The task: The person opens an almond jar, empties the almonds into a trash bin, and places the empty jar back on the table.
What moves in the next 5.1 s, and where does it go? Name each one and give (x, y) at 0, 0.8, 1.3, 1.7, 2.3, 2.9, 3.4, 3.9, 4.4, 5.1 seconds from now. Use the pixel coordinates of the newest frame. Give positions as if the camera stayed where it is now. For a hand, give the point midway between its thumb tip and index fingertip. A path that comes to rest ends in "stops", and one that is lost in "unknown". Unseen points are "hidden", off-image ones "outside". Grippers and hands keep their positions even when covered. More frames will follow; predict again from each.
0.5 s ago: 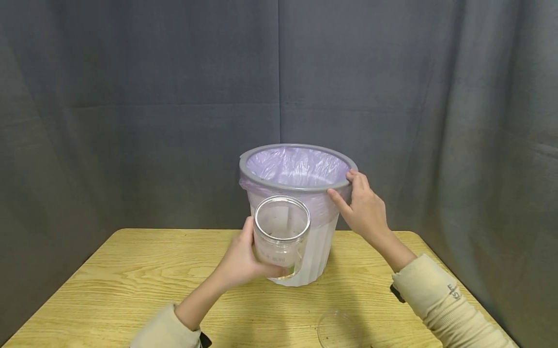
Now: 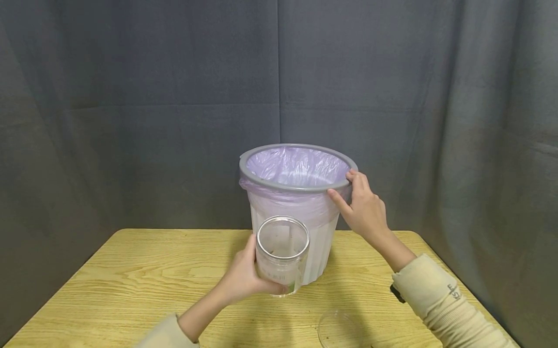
clear plastic almond jar: (282, 256) (285, 277) (286, 287) (286, 295) (285, 303) (285, 307) stops
left hand: (281, 256) (285, 273) (287, 280) (287, 287) (287, 295) (286, 299) (287, 302) stops

